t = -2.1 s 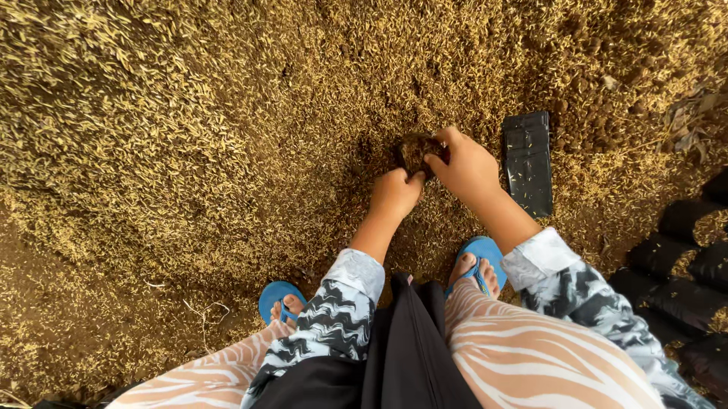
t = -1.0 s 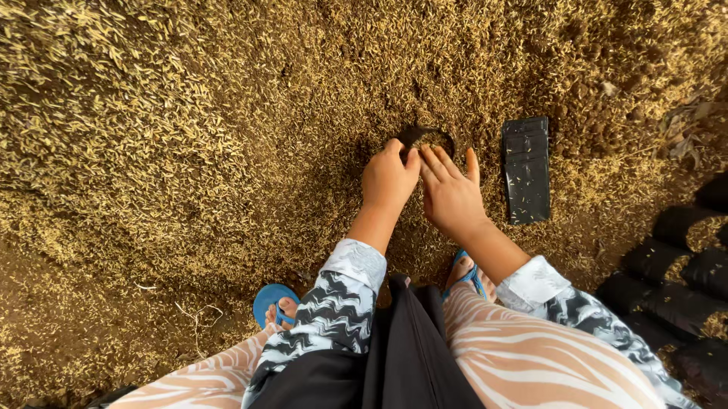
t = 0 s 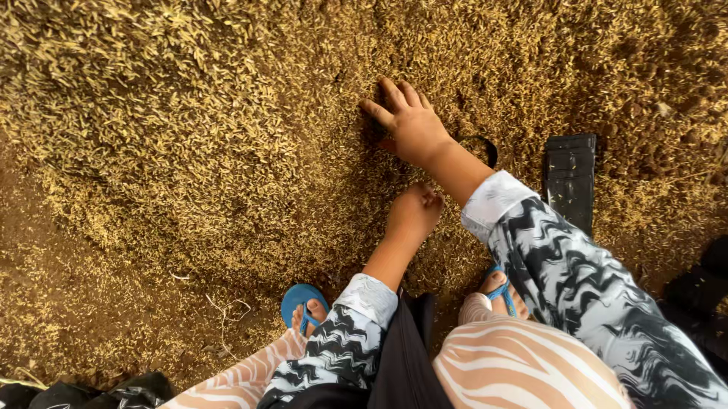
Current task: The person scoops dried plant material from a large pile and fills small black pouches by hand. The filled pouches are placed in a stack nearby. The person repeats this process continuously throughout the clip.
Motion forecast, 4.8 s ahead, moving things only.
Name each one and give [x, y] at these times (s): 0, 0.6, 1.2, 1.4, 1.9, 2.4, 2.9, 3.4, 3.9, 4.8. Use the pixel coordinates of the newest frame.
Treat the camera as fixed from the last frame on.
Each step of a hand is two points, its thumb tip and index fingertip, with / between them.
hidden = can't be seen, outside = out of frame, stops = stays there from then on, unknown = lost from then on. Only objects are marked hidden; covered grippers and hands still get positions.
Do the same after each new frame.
small black plastic pouch: [466, 159] [466, 159] [459, 157] [461, 157] [454, 161] [446, 164] [458, 160] stops
left hand: [439, 199]/[430, 200] [456, 179]/[440, 195] [445, 166]/[437, 177] [448, 166]/[440, 174] [425, 185]/[422, 183] [431, 190]/[429, 185] [452, 168]/[438, 182] [447, 166]/[440, 172] [432, 191]/[425, 191] [445, 159]/[439, 164]
right hand: [386, 140]/[363, 96] [466, 139]/[470, 124] [474, 188]/[464, 154] [473, 197]/[459, 156] [416, 147]/[411, 99] [429, 128]/[422, 110] [487, 158]/[472, 145] [478, 191]/[462, 155] [426, 142]/[422, 115] [458, 200]/[459, 160]

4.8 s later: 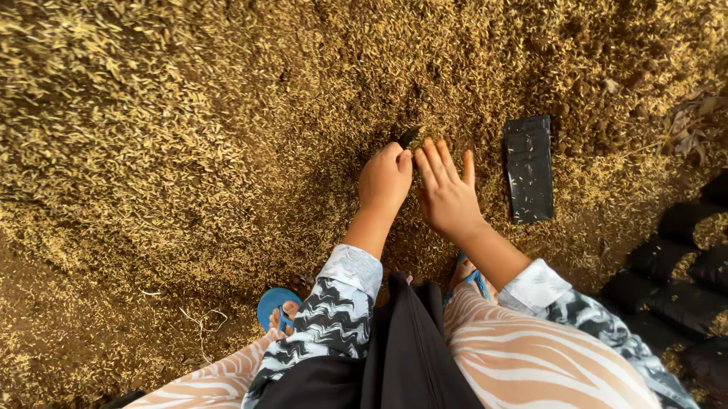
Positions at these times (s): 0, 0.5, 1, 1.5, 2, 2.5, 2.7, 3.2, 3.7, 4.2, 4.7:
small black plastic pouch: [416, 148] [422, 150] [416, 150] [460, 154] outside outside outside outside outside outside hidden
left hand: [407, 150]/[402, 155] [417, 132]/[411, 130] [397, 139]/[398, 152] [411, 127]/[403, 122] [665, 264]/[661, 263] [671, 296]/[657, 292] [659, 289]/[646, 285] [655, 287]/[639, 285] [656, 287]/[641, 285] [646, 267]/[638, 255] [499, 177]/[496, 173]
right hand: [423, 190]/[421, 150] [423, 174]/[428, 136] [407, 175]/[427, 112] [440, 175]/[462, 124] outside outside outside outside outside outside [567, 150]/[570, 136]

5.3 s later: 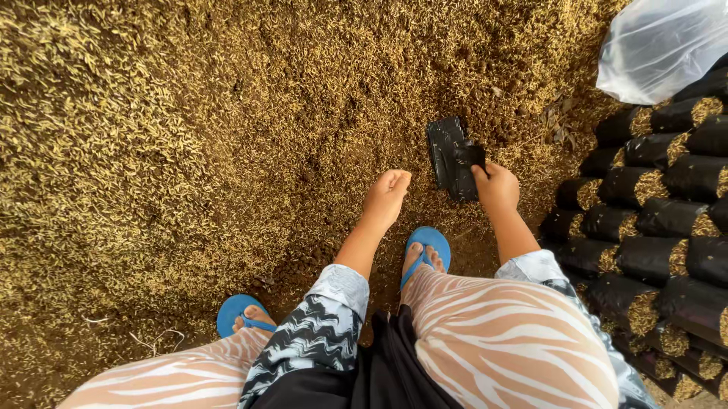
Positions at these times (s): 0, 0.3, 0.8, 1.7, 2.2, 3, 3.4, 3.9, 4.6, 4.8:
small black plastic pouch: [464, 172] [472, 167] [431, 169] [409, 173] [400, 162] [373, 153] [377, 158] [384, 156] [381, 166] [384, 159]
left hand: [408, 176]/[409, 176] [416, 176]/[415, 177] [417, 174]/[415, 183] [395, 168]/[391, 170] [391, 171]/[384, 170] [367, 164]/[362, 175] [362, 170]/[356, 153] [368, 166]/[363, 159] [352, 154]/[353, 150] [353, 155]/[356, 154]
right hand: [471, 165]/[485, 175] [495, 157]/[503, 147] [435, 159]/[433, 155] [418, 165]/[415, 167] [404, 167]/[405, 167] [386, 168]/[386, 160] [400, 164]/[399, 157] [409, 160]/[411, 143] [397, 167]/[396, 132] [408, 152]/[408, 128]

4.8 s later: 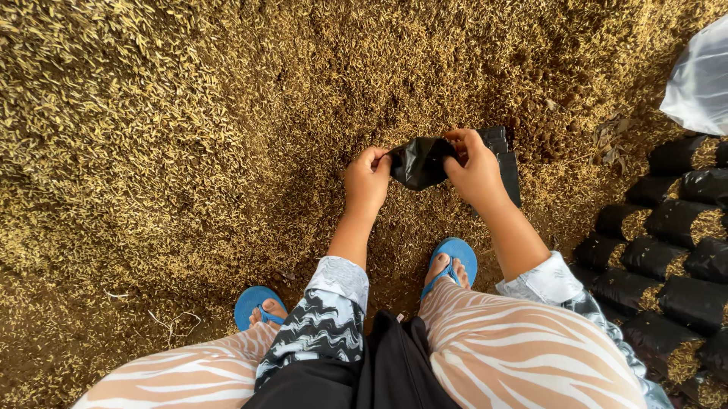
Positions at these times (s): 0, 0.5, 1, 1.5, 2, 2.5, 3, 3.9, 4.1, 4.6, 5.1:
small black plastic pouch: [421, 162] [421, 164] [425, 163] [438, 166] [438, 170] [446, 160] [412, 171] [420, 170] [422, 164] [383, 155] [331, 144]
left hand: [388, 155]/[391, 154] [395, 157]/[393, 155] [395, 158]/[393, 154] [412, 164]/[410, 160] [412, 153]/[407, 155] [409, 170]/[412, 166] [394, 150]/[385, 163] [404, 158]/[389, 144] [424, 181]/[408, 152] [372, 153]/[368, 153] [318, 144]/[315, 150]
right hand: [447, 159]/[450, 133] [437, 154]/[437, 156] [440, 149]/[442, 159] [444, 148]/[433, 159] [440, 152]/[430, 157] [463, 134]/[453, 141] [412, 204]/[410, 194] [462, 139]/[411, 149] [461, 131]/[403, 148] [424, 142]/[401, 144] [391, 129]/[399, 108]

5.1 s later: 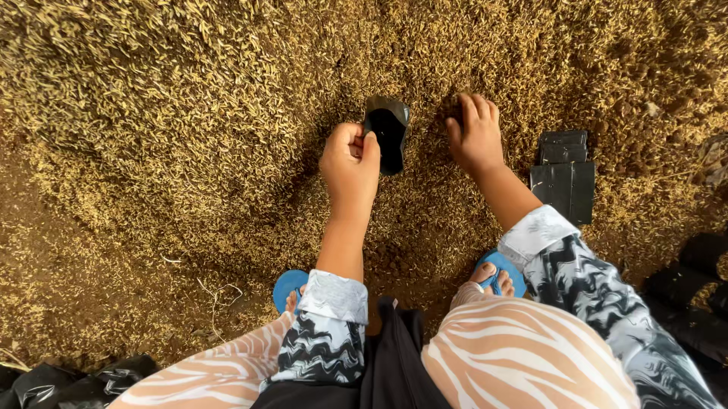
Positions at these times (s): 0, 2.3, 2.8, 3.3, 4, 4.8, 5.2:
small black plastic pouch: [387, 135] [409, 143] [406, 142] [405, 140] [430, 162] [451, 167] [433, 167]
left hand: [372, 134]/[369, 141] [396, 141]/[392, 143] [393, 140]/[387, 142] [392, 138]/[388, 142] [420, 155]/[414, 157] [435, 161]/[428, 157] [416, 159]/[410, 157]

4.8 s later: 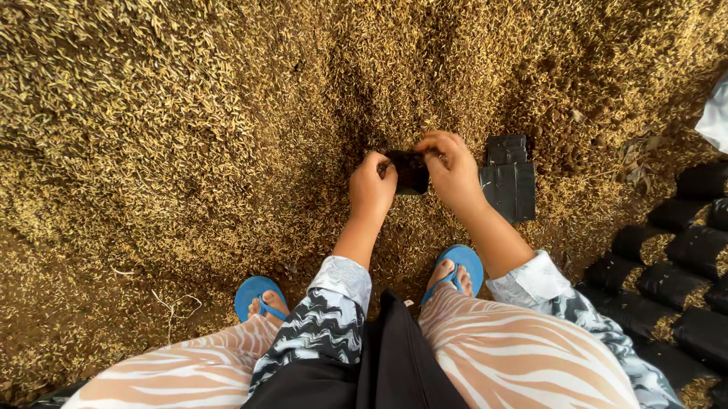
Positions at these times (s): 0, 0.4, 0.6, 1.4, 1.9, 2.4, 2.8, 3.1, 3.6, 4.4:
small black plastic pouch: [407, 172] [391, 172] [383, 173] [390, 170] [389, 170] [385, 172] stops
left hand: [393, 166]/[387, 163] [375, 165]/[369, 163] [364, 165]/[358, 166] [375, 164]/[368, 165] [371, 163]/[366, 164] [369, 161]/[357, 153] [364, 161]/[351, 152] [365, 161]/[353, 153] [367, 166]/[356, 164] [371, 182]/[361, 183]
right hand: [428, 158]/[422, 147] [407, 172]/[411, 159] [406, 148]/[408, 137] [399, 153]/[399, 142] [411, 163]/[413, 152] [432, 158]/[431, 150] [460, 113]/[449, 104] [463, 99]/[451, 98] [473, 68]/[486, 32] [458, 116]/[454, 100]

